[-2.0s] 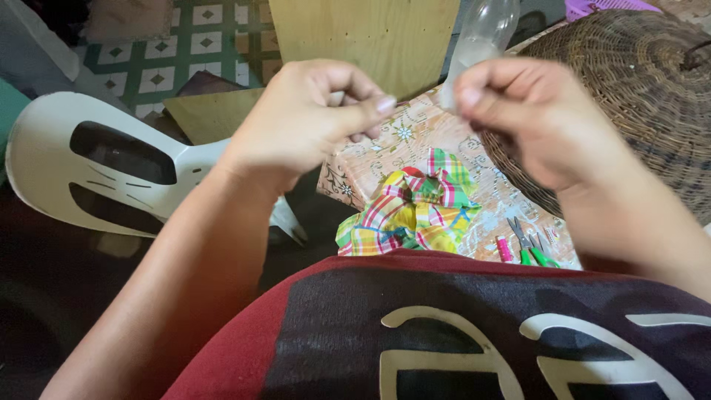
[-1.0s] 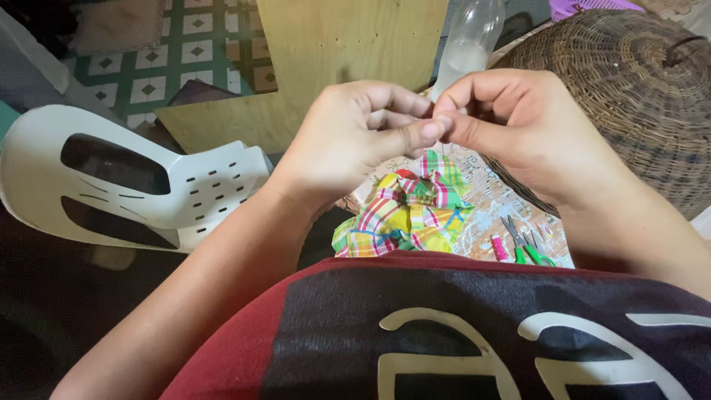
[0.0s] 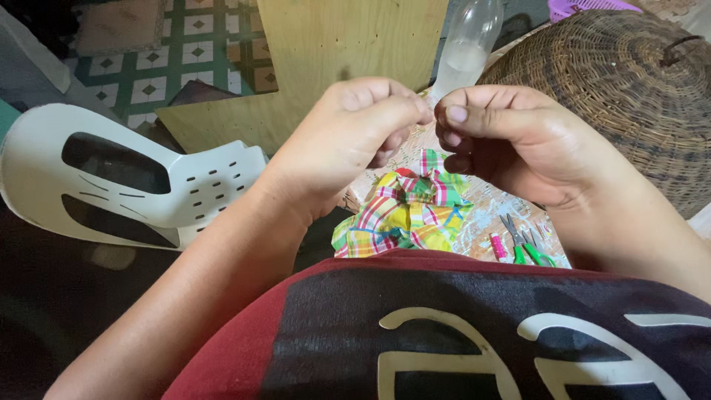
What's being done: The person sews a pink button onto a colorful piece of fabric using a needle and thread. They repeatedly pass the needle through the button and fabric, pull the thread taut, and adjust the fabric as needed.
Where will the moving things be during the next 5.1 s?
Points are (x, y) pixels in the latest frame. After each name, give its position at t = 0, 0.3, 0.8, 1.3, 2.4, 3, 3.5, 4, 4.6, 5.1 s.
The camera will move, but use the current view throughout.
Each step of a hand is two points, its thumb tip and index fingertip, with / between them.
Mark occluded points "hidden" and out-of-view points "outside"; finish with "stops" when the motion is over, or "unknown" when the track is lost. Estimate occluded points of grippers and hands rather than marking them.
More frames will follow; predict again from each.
sewing needle with pink thread: (433, 113) (441, 110) (431, 118) (430, 118) (429, 120) (431, 126) (429, 120) (429, 122) (396, 100) (421, 111)
left hand: (418, 105)/(421, 120) (433, 111)/(426, 116) (426, 116)/(418, 118) (428, 114)/(416, 118) (433, 128)/(418, 136) (426, 130)/(413, 137) (423, 122)/(407, 128) (423, 123)/(410, 128) (389, 98)/(378, 108) (410, 113)/(398, 121)
right hand: (456, 107)/(449, 128) (458, 113)/(447, 124) (459, 124)/(448, 119) (445, 134)/(436, 133) (445, 120)/(441, 109) (433, 139)/(450, 122) (434, 135)/(458, 130) (434, 141)/(471, 142) (451, 131)/(485, 110) (427, 141)/(427, 100)

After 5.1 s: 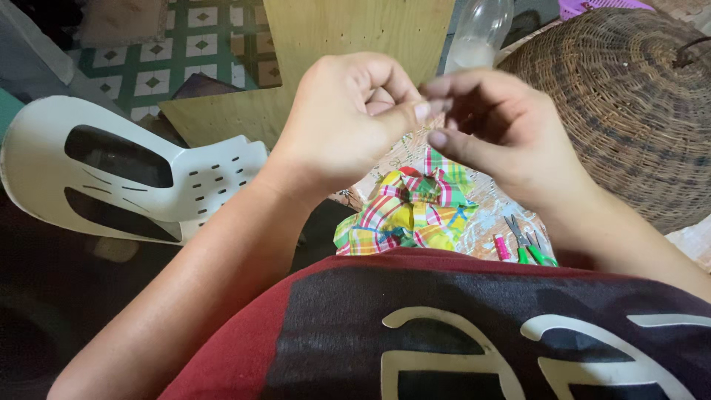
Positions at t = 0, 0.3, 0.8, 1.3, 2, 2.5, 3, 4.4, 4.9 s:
colorful plaid fabric garment: (410, 209) (410, 209) (410, 209) (410, 209) (410, 209) (410, 209) (410, 209) (422, 202) (437, 184)
sewing needle with pink thread: (429, 109) (401, 102) (390, 103) (428, 115) (420, 101) (459, 110) (457, 114) (468, 162) (487, 121)
left hand: (418, 110)/(405, 118) (395, 104)/(384, 110) (381, 104)/(372, 112) (420, 114)/(406, 120) (419, 108)/(414, 108) (456, 120)/(448, 106) (455, 119)/(440, 109) (436, 132)/(437, 108) (463, 89)/(469, 72)
right hand: (434, 139)/(435, 98) (432, 134)/(431, 129) (433, 133)/(435, 128) (437, 124)/(434, 122) (476, 149)/(470, 133) (464, 84)/(450, 106) (467, 114)/(464, 118) (469, 166)/(466, 165) (493, 127)/(490, 126)

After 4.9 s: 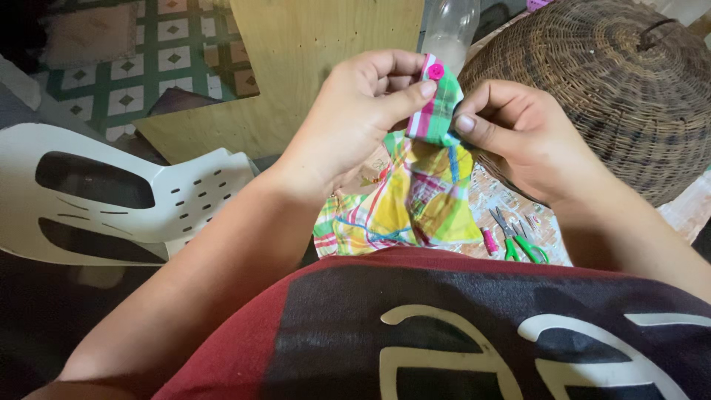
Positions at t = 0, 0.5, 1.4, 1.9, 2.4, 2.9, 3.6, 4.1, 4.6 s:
colorful plaid fabric garment: (413, 183) (412, 186) (418, 184) (411, 183) (411, 188) (406, 199) (391, 178) (389, 179) (378, 189)
sewing needle with pink thread: (458, 118) (480, 101) (482, 104) (474, 100) (464, 106) (443, 95) (443, 68) (442, 77) (422, 85)
pink button: (435, 71) (456, 100) (450, 103) (440, 103) (434, 101) (431, 91) (426, 77) (427, 76) (412, 72)
left hand: (430, 88)/(437, 71) (447, 102)/(462, 93) (433, 110)/(441, 105) (431, 105)/(424, 101) (423, 110)/(417, 96) (427, 94)/(414, 79) (422, 71)/(420, 68) (418, 69)/(418, 67) (407, 82)/(400, 73)
right hand: (464, 124)/(461, 123) (491, 111)/(487, 104) (491, 112)/(496, 108) (482, 112)/(483, 101) (467, 121)/(474, 116) (436, 99)/(456, 89) (463, 71)/(464, 60) (466, 83)/(470, 73) (443, 92)/(445, 80)

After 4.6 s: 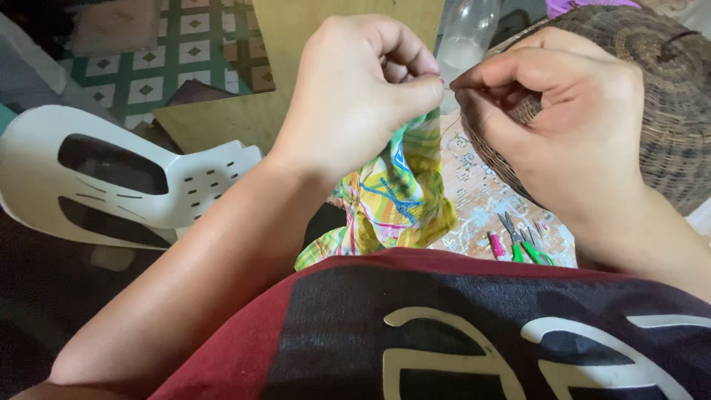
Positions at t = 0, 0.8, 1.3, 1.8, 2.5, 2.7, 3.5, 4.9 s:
colorful plaid fabric garment: (398, 189) (378, 200) (398, 188) (402, 190) (402, 186) (406, 183) (413, 180) (413, 188)
sewing needle with pink thread: (449, 88) (430, 73) (450, 66) (458, 73) (456, 71) (465, 68) (493, 65) (470, 101)
pink button: (439, 74) (416, 66) (435, 68) (453, 70) (451, 74) (450, 78) (457, 86) (455, 103)
left hand: (433, 84)/(426, 75) (426, 73)/(414, 56) (438, 60)/(428, 50) (441, 71)/(446, 65) (437, 70)/(443, 60) (437, 72)/(446, 59) (444, 81)/(456, 76) (452, 98)/(454, 92)
right hand: (470, 96)/(472, 84) (435, 77)/(449, 71) (451, 68)/(481, 59) (449, 84)/(505, 84) (456, 87)/(487, 60) (480, 61)/(450, 64) (519, 52)/(509, 42) (487, 112)/(482, 103)

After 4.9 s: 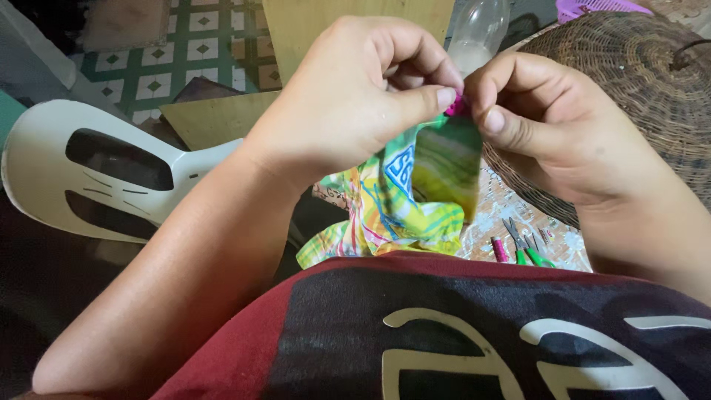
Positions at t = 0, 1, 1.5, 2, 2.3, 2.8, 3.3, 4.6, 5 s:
colorful plaid fabric garment: (411, 189) (431, 203) (431, 204) (430, 203) (428, 208) (415, 183) (402, 185) (396, 186) (396, 186)
sewing needle with pink thread: (469, 102) (510, 101) (508, 101) (503, 110) (500, 119) (492, 91) (524, 49) (461, 81) (466, 99)
pink button: (454, 104) hidden hidden hidden hidden (478, 100) (462, 99) (448, 101) (452, 98)
left hand: (451, 99)/(453, 93) (434, 135)/(464, 128) (429, 137)/(468, 134) (425, 134)/(462, 132) (435, 148)/(467, 135) (461, 99)/(435, 55) (440, 102)/(405, 59) (438, 100)/(402, 57) (426, 103)/(393, 68)
right hand: (486, 113)/(481, 105) (524, 90)/(531, 80) (521, 83)/(519, 76) (516, 93)/(513, 87) (505, 102)/(507, 97) (506, 86)/(507, 61) (541, 32)/(537, 51) (496, 96)/(491, 73) (496, 107)/(495, 86)

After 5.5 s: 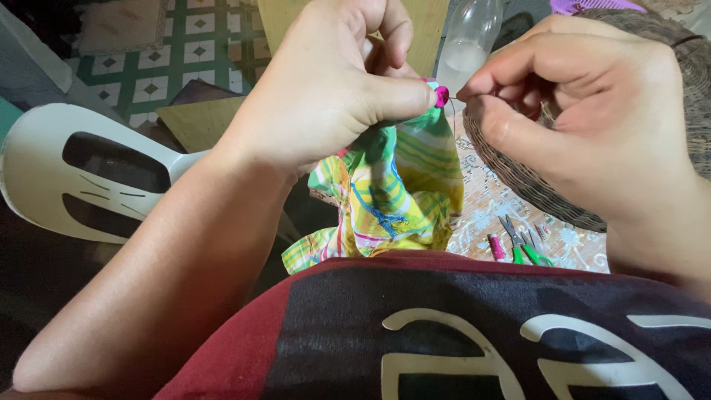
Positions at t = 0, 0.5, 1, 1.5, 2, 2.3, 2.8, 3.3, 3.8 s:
colorful plaid fabric garment: (389, 187) (390, 205) (395, 201) (408, 200) (415, 202) (405, 189) (411, 188) (422, 212) (426, 220)
sewing needle with pink thread: (454, 98) (437, 98) (446, 96) (482, 94) (491, 62) (590, 60) (621, 55) (501, 84) (491, 124)
pink button: (441, 97) (433, 97) hidden hidden hidden (450, 100) (451, 110) hidden hidden
left hand: (429, 96)/(397, 66) (423, 90)/(446, 47) (436, 88)/(453, 28) (446, 107)/(456, 71) (447, 122)/(443, 92) (423, 97)/(401, 26) (433, 100)/(409, 28) (460, 157)/(467, 136) (450, 176)/(474, 152)
right hand: (484, 107)/(478, 85) (447, 112)/(456, 95) (444, 101)/(487, 82) (495, 88)/(454, 92) (525, 37)/(506, 62) outside/(651, 16) outside/(675, 29) (516, 86)/(507, 83) (509, 106)/(495, 105)

